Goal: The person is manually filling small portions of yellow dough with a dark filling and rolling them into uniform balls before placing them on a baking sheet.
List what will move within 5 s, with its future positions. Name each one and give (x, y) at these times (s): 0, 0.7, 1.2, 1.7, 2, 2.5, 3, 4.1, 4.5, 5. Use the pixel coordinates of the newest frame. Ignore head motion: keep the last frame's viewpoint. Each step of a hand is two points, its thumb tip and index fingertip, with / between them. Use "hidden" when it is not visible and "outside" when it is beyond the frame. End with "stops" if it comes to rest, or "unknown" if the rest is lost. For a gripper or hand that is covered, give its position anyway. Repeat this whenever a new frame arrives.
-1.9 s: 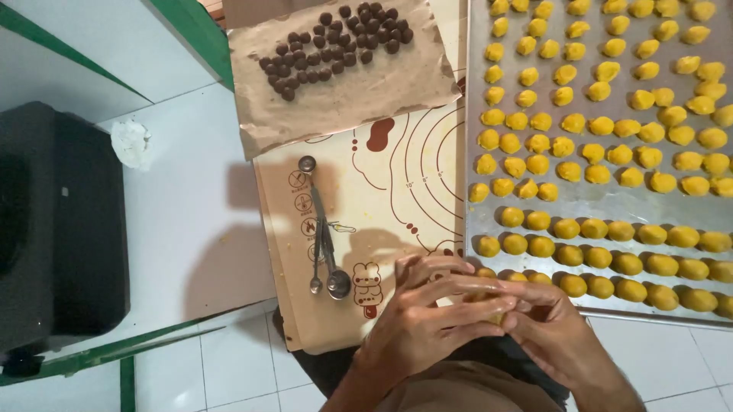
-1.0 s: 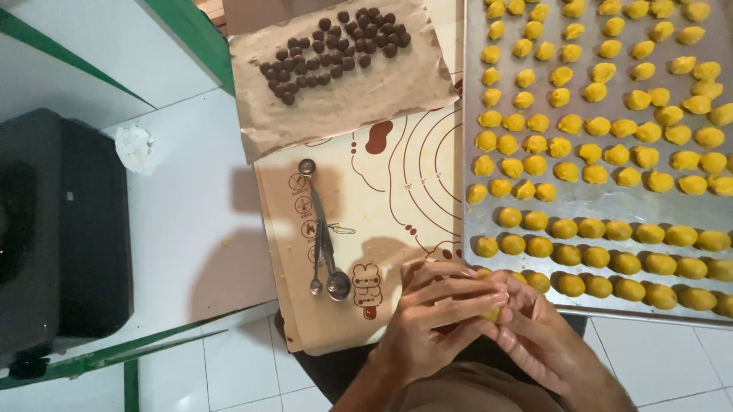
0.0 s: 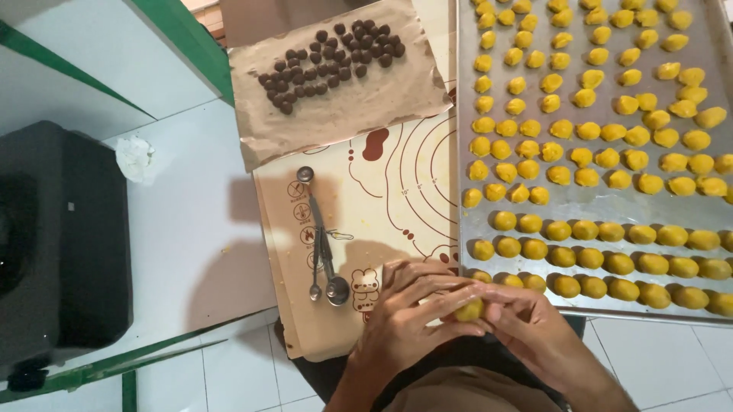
yellow dough ball: (468, 309) (462, 350) (457, 339) (456, 328) (453, 326) (459, 331) (463, 322) (444, 289) (445, 289) (457, 284)
left hand: (485, 323)/(480, 284) (474, 351)/(473, 329) (474, 352)/(467, 316) (464, 326)/(465, 306) (471, 340)/(463, 303) (477, 341)/(470, 313) (472, 321)/(469, 307) (390, 264)/(430, 214) (384, 260)/(443, 211) (407, 255)/(469, 215)
right hand: (488, 310)/(457, 293) (472, 347)/(450, 344) (476, 322)/(437, 318) (465, 340)/(435, 314) (477, 323)/(438, 317) (478, 317)/(456, 315) (475, 322)/(460, 303) (431, 293)/(437, 227) (429, 312)/(429, 245) (443, 339)/(448, 260)

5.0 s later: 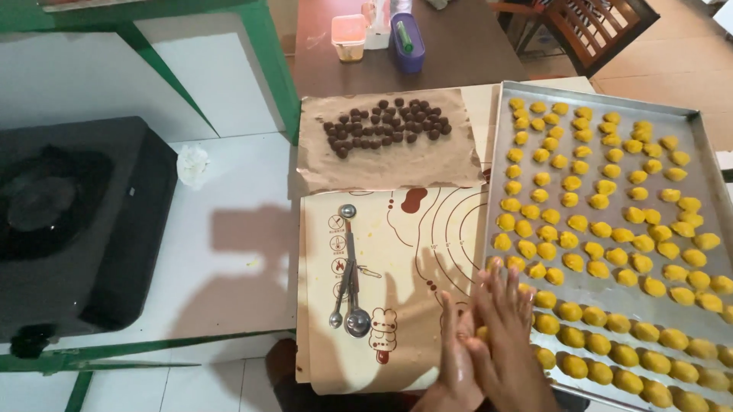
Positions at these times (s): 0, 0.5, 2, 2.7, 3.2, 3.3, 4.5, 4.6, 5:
yellow dough ball: (482, 334) hidden hidden hidden hidden (529, 342) hidden hidden (511, 335)
left hand: (443, 296)/(501, 274) (458, 297)/(524, 282) (490, 285)/(548, 289) (468, 277)/(529, 262) (458, 273)/(522, 257) (477, 294)/(536, 282) (473, 285)/(537, 275) (454, 279)/(527, 262) (464, 290)/(532, 284)
right hand: (460, 385)/(474, 312) (469, 344)/(479, 280) (525, 348)/(528, 272) (486, 396)/(492, 314) (498, 389)/(494, 307) (516, 352)/(524, 275) (500, 358)/(490, 279) (467, 382)/(476, 306) (501, 335)/(500, 261)

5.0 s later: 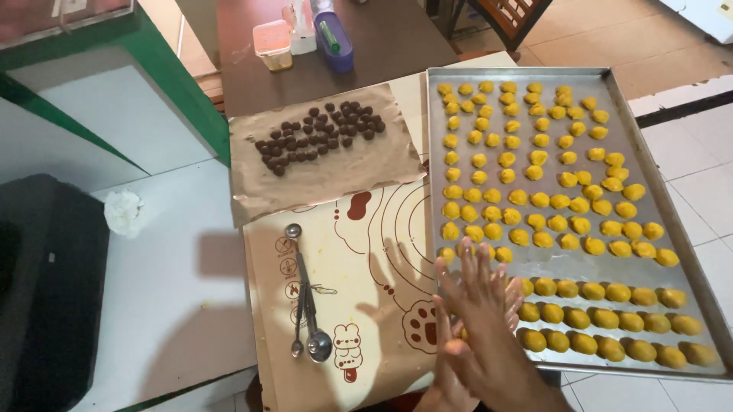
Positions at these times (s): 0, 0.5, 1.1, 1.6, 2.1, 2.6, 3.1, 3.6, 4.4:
yellow dough ball: (464, 334) hidden hidden hidden hidden (460, 347) (490, 339) (498, 351) (504, 370)
left hand: (413, 297)/(480, 274) (425, 294)/(491, 273) (434, 384)/(425, 287) (430, 291)/(480, 263) (418, 291)/(489, 272) (383, 285)/(443, 249) (477, 348)/(488, 328) (498, 364)/(486, 316) (517, 386)/(498, 350)
right hand: (450, 341)/(442, 262) (447, 337)/(451, 256) (437, 377)/(434, 293) (428, 392)/(420, 294) (437, 380)/(425, 286) (459, 364)/(443, 306) (502, 343)/(462, 301) (508, 342)/(472, 315) (514, 357)/(475, 330)

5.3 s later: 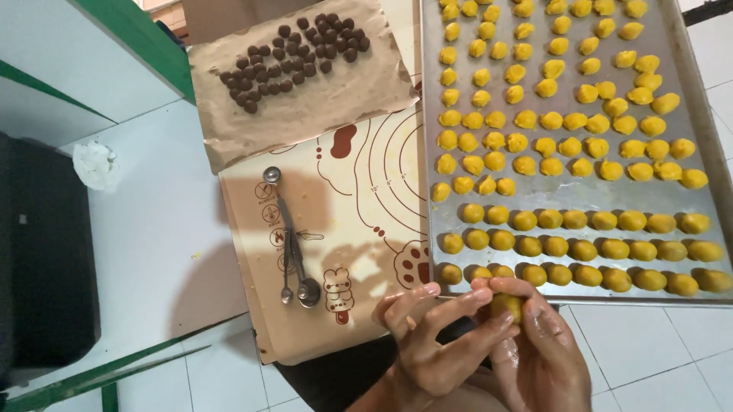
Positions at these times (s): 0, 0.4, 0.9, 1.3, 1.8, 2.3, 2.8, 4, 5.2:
yellow dough ball: (505, 309) (502, 312) (498, 317) (497, 330) (491, 328) (485, 328) (456, 239) hidden (458, 214)
yellow dough ball: (505, 187) (505, 187) (505, 187) (505, 187) (505, 187) (505, 187) (505, 187) (505, 187) (524, 173)
left hand: (504, 323)/(509, 323) (508, 331)/(518, 321) (510, 330)/(506, 296) (495, 325)/(503, 320) (489, 333)/(499, 312) (496, 331)/(495, 309) (465, 257)/(464, 229) (430, 237)/(454, 207) (443, 224)/(442, 199)
right hand: (530, 304)/(495, 281) (524, 308)/(489, 296) (517, 293)/(488, 283) (526, 293)/(464, 288) (501, 323)/(459, 313) (494, 320)/(451, 296) (524, 294)/(496, 265) (578, 276)/(564, 260) (520, 182)/(521, 164)

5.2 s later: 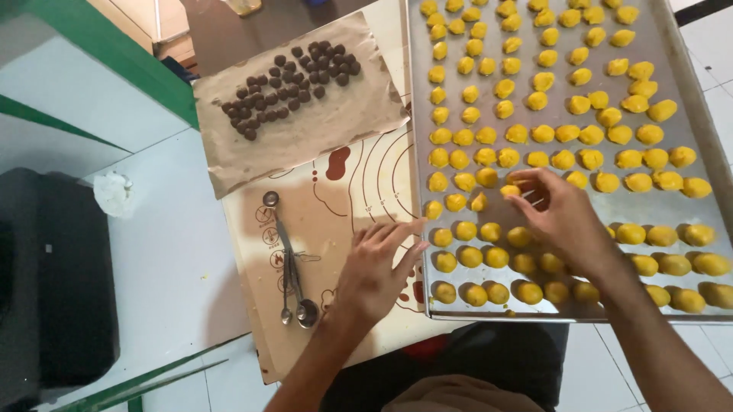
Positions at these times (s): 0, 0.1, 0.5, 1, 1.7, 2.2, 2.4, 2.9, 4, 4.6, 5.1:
yellow dough ball: (510, 191) (506, 203) (511, 274) (521, 311) (525, 309) (508, 319) (493, 315) (390, 325) (375, 317) (366, 327) (372, 327)
left hand: (426, 247)/(426, 221) (403, 247)/(415, 229) (419, 258)/(445, 239) (433, 243)/(449, 223) (431, 253)/(439, 213) (444, 246)/(445, 214) (454, 270)/(452, 235) (354, 297)/(402, 268) (330, 288)/(377, 255) (319, 304)/(370, 262) (318, 303)/(368, 258)
right hand: (506, 201)/(507, 182) (508, 210)/(504, 198) (525, 278)/(505, 259) (526, 316)/(513, 296) (530, 318)/(520, 293) (514, 326)/(506, 309) (495, 320)/(484, 300) (390, 329)/(389, 321) (398, 354)/(379, 321) (385, 375)/(362, 343) (407, 374)/(380, 338)

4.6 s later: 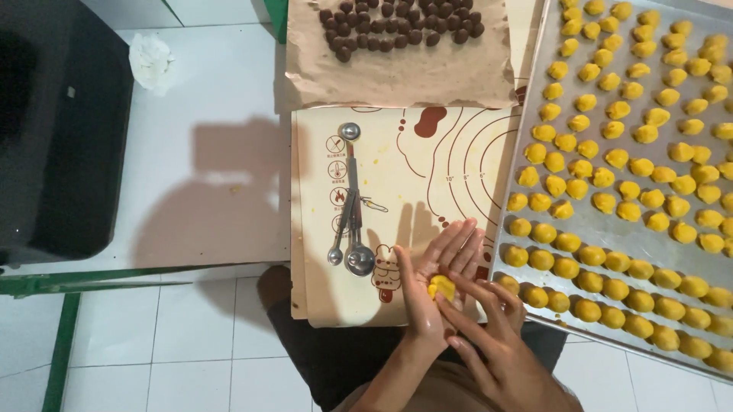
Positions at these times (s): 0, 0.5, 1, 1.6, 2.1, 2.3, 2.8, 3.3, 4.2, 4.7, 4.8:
yellow dough ball: (441, 287) (439, 290) (448, 298) (454, 304) (453, 309) (450, 310) (453, 306) (460, 315) (461, 328) (461, 316) (456, 308)
left hand: (392, 250)/(461, 225) (385, 249)/(452, 220) (402, 253)/(472, 235) (411, 250)/(485, 234) (436, 256)/(483, 237) (428, 256)/(480, 237) (419, 256)/(474, 235) (438, 262)/(484, 241) (430, 264)/(506, 249) (420, 256)/(492, 238) (409, 254)/(478, 230)
right hand: (453, 339)/(435, 301) (462, 345)/(447, 303) (477, 341)/(450, 309) (491, 325)/(447, 293) (491, 324)/(462, 297) (504, 322)/(462, 310) (495, 351)/(463, 326) (485, 346)/(453, 313) (484, 332)/(455, 310) (482, 345)/(452, 323) (496, 337)/(448, 317)

